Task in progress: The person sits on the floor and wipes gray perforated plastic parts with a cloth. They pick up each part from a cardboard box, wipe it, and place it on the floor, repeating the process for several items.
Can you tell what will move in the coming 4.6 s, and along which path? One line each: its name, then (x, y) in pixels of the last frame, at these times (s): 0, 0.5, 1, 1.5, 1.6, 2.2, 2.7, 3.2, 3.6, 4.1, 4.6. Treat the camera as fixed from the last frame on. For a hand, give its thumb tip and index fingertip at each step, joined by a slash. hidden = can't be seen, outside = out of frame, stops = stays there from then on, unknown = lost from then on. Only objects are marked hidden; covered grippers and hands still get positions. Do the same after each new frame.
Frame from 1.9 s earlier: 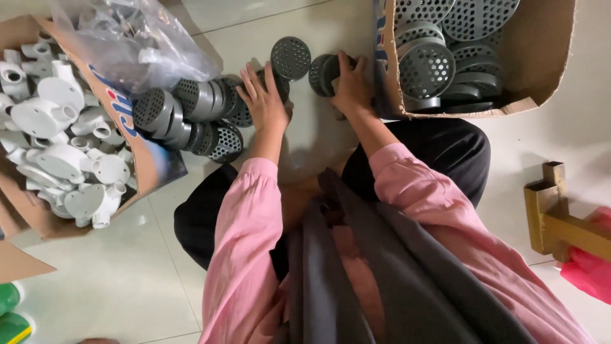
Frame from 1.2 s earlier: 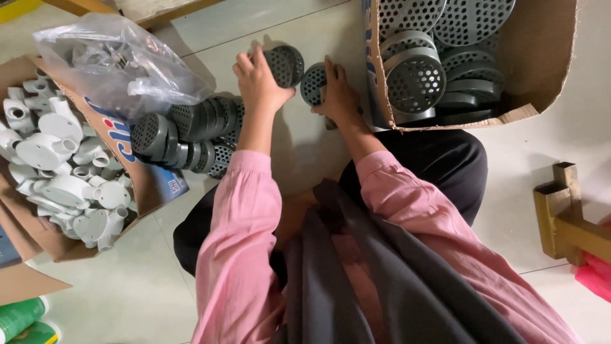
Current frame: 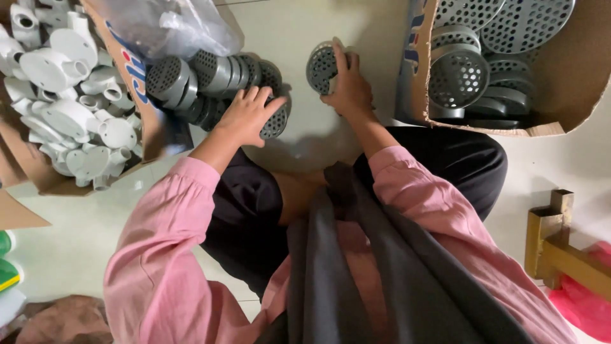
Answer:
beige wiping cloth: (334, 91) (305, 131) (267, 131) (197, 90) (189, 83) (188, 88) (391, 105) (574, 97) (514, 76) (349, 107) (335, 100)
gray perforated disc stack: (325, 68) (293, 107) (244, 93) (163, 51) (151, 42) (133, 30) (150, 34) stops
gray perforated disc: (270, 117) (220, 112) (171, 45) hidden hidden hidden hidden hidden hidden hidden hidden
gray perforated disc: (457, 78) (457, 78) (457, 78) (457, 78) (457, 78) (457, 78) (457, 78) (459, 80) (454, 82) (339, 141) (317, 125)
left hand: (259, 142)/(283, 98) (217, 133)/(214, 85) (188, 59)/(128, 22) (157, 88)/(123, 67) (155, 89)/(108, 69) (176, 86)/(129, 63) (310, 111)/(304, 71) (451, 115)/(477, 46) (476, 107)/(461, 49) (322, 122)/(351, 116) (292, 101)/(322, 101)
right hand: (322, 94)/(335, 41) (289, 136)/(300, 84) (241, 129)/(248, 65) (166, 91)/(162, 16) (158, 85)/(148, 8) (144, 69)/(139, 23) (395, 106)/(395, 79) (605, 116)/outside (535, 92)/(523, 60) (348, 116)/(346, 78) (331, 111)/(327, 77)

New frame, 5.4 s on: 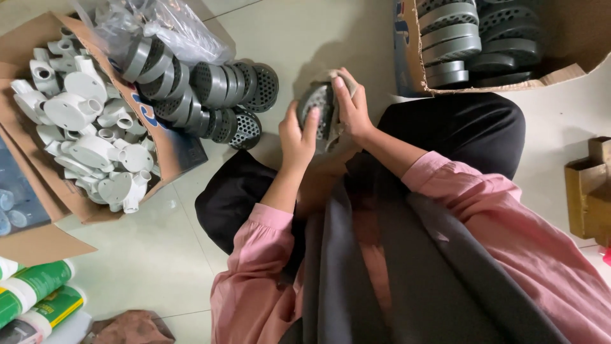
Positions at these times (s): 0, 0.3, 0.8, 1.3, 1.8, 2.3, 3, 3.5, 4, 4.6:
beige wiping cloth: (339, 100) (334, 122) (320, 127) (335, 83) (308, 110) (347, 77) (321, 112) (330, 145) (333, 146) (343, 140)
gray perforated disc: (317, 110) (315, 93) (293, 97) (310, 94) (286, 90) (300, 107) (306, 115) (313, 128) (317, 134) (314, 123)
left hand: (313, 106)/(307, 103) (307, 99)/(309, 87) (270, 96)/(273, 85) (287, 90)/(291, 78) (268, 88)/(272, 75) (263, 82)/(308, 76) (298, 84)/(296, 87) (310, 105)/(311, 101) (301, 121)/(310, 106) (297, 113)/(309, 93)
right hand: (329, 77)/(326, 69) (328, 81)/(331, 72) (314, 108)/(316, 89) (320, 93)/(329, 84) (300, 117)/(301, 99) (351, 88)/(342, 61) (322, 105)/(308, 88) (323, 129)/(318, 117) (333, 135)/(321, 126) (335, 128)/(326, 121)

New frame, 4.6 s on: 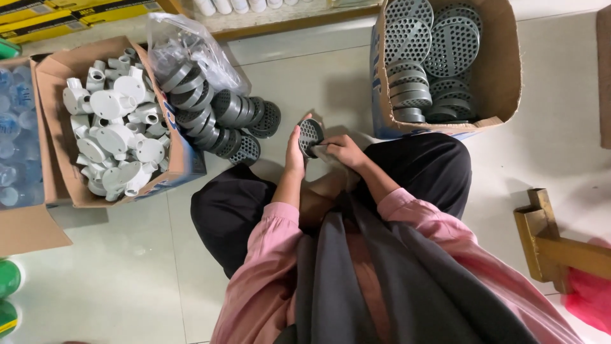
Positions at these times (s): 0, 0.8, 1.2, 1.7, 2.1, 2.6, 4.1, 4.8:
beige wiping cloth: (331, 161) (326, 151) (329, 152) (321, 159) (329, 153) (321, 150) (338, 125) (308, 143)
gray perforated disc: (310, 138) (308, 136) (307, 129) (308, 139) (310, 135) (307, 146) (308, 146) (312, 163)
left hand: (298, 125)/(309, 114) (304, 128)/(301, 113) (318, 132)/(299, 108) (302, 125)/(300, 126) (317, 131)/(296, 115) (298, 119)/(305, 136) (298, 124)/(310, 136) (303, 128)/(306, 136)
right hand: (326, 148)/(319, 144) (324, 142)/(328, 134) (325, 131)/(319, 126) (309, 158)/(311, 146) (321, 145)/(321, 141) (312, 147)/(315, 143) (333, 123)/(335, 113) (312, 144)/(301, 137)

